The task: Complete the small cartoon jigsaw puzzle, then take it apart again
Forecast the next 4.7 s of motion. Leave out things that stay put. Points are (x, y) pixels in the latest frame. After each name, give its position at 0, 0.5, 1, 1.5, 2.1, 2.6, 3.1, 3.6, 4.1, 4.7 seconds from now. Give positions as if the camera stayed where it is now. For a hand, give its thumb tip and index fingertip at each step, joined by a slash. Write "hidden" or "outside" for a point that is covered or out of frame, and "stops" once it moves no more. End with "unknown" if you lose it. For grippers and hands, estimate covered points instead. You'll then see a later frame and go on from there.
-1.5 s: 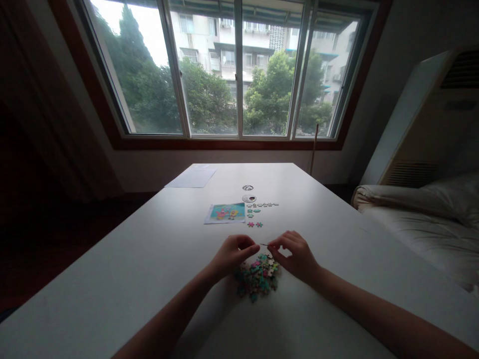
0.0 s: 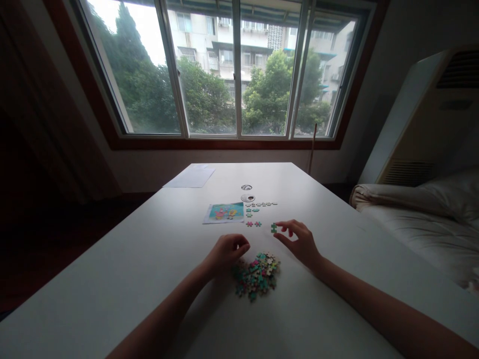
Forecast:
green jigsaw piece: (274, 229) (261, 214) (255, 213) stops
green jigsaw piece: hidden hidden hidden hidden (267, 255) (261, 249) (260, 252) (259, 247) (259, 248) (274, 227)
left hand: (248, 246)/(249, 250) (245, 243)/(245, 247) (243, 243)/(244, 247) (243, 243)/(244, 247) (247, 246)/(247, 250) (254, 250)/(255, 254) (256, 253)/(255, 257) (254, 249)/(254, 253) (255, 250)/(255, 254) (241, 239)/(240, 244)
right hand: (277, 236)/(277, 226) (263, 218)/(264, 214) (256, 216)/(257, 214) (259, 223)/(258, 223) (272, 260)/(269, 255) (267, 252)/(269, 254) (265, 256)/(267, 258) (269, 248)/(267, 246) (268, 249)/(268, 250) (284, 231)/(282, 231)

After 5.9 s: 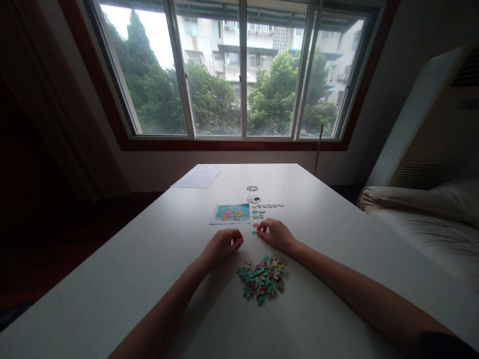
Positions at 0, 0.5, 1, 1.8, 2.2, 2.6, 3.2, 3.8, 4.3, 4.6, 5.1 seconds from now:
green jigsaw piece: hidden (277, 259) (277, 253) (265, 246) (266, 246) (267, 247) (280, 227) (279, 229) (275, 232) (269, 235) (267, 233)
left hand: (241, 241)/(241, 244) (246, 246)/(247, 249) (253, 250)/(253, 254) (261, 246)/(259, 252) (263, 245)/(261, 252) (263, 246)/(261, 253) (252, 248)/(250, 253) stops
right hand: (259, 232)/(258, 233) (282, 265)/(275, 257) (280, 252)/(276, 253) (276, 246)/(272, 243) (274, 248)/(273, 246) (274, 249)/(273, 247) (288, 230)/(286, 229) (287, 232)/(285, 231) (281, 235)/(280, 234) (276, 235)/(273, 233) (272, 239)/(267, 237)

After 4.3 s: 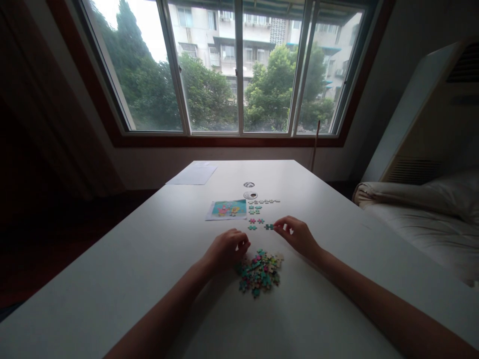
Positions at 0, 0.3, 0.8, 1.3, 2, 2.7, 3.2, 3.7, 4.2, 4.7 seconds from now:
dark green jigsaw piece: hidden hidden hidden (270, 253) (271, 247) (262, 237) (264, 238) (273, 221) (254, 233) (253, 232)
left hand: (247, 244)/(246, 249) (247, 243)/(246, 248) (248, 244)/(246, 249) (247, 244)/(246, 249) (251, 246)/(250, 251) (259, 241)/(257, 248) (260, 242)/(258, 249) (238, 230)/(236, 237) (237, 234)/(238, 236) (243, 241)/(251, 232)
right hand: (276, 229)/(275, 228) (271, 229)/(268, 227) (267, 234)/(262, 231) (275, 259)/(269, 254) (274, 247)/(274, 248) (271, 239)/(270, 236) (274, 239)/(273, 240) (282, 225)/(281, 225) (260, 231)/(260, 232) (267, 237)/(264, 237)

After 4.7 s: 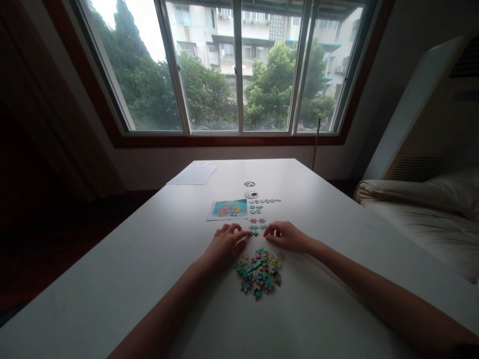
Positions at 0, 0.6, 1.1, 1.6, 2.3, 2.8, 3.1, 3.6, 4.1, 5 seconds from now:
green jigsaw edge piece: hidden hidden (276, 242) (269, 242) (267, 242) (278, 227) (279, 227) (278, 228) (271, 213) (265, 210)
left hand: (244, 242)/(253, 233) (245, 242)/(251, 231) (261, 249)/(265, 247) (265, 244)/(264, 247) (264, 242)/(263, 247) (255, 239)/(254, 243) stops
right hand: (269, 238)/(265, 238) (286, 258)/(283, 254) (278, 237)/(277, 240) (275, 242)/(274, 245) (276, 244)/(273, 244) (288, 229)/(285, 228) (288, 229)/(285, 229) (286, 230)/(284, 230) (277, 215)/(276, 215) (267, 210)/(267, 210)

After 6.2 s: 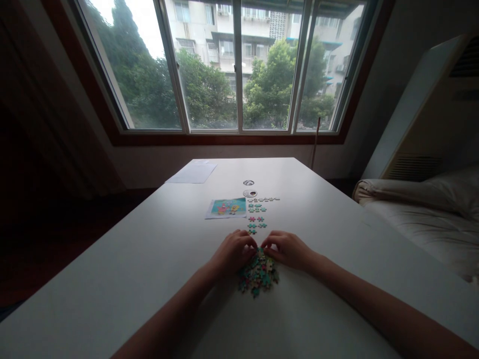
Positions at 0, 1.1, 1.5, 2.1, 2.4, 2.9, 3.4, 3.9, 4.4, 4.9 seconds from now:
teal jigsaw piece: (260, 249) (262, 235) (279, 218) (275, 216) (272, 209) (270, 209) (274, 226) (260, 232) stops
left hand: (253, 250)/(258, 250) (256, 234)/(256, 236) (247, 239)/(248, 243) (246, 239)/(247, 243) (244, 238)/(245, 242) (243, 239)/(245, 243) (243, 239)/(245, 243) (241, 239)/(243, 242) (245, 244)/(250, 247) (253, 247)/(261, 246)
right hand: (267, 251)/(263, 250) (272, 237)/(270, 237) (288, 222)/(286, 221) (282, 218)/(281, 218) (278, 210)/(277, 211) (274, 210)/(273, 210) (278, 229)/(279, 227) (264, 233)/(265, 231) (275, 241)/(275, 243) (275, 242)/(275, 243)

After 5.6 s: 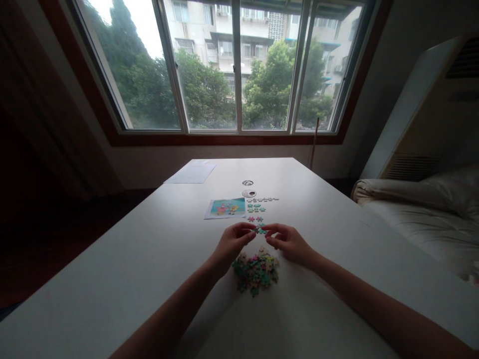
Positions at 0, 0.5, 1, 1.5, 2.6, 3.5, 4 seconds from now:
light green jigsaw piece: (260, 230) (260, 231) (261, 234) (282, 216) (269, 202) (283, 198) (277, 198)
left hand: (257, 234)/(256, 230) (262, 237)/(256, 237) (263, 237)/(259, 238) (246, 242)/(247, 244) (241, 240)/(243, 244) stops
right hand: (267, 240)/(261, 230) (265, 245)/(262, 230) (266, 243)/(263, 232) (286, 223)/(284, 213) (268, 206)/(268, 202) (284, 199)/(284, 196) (278, 199)/(277, 197)

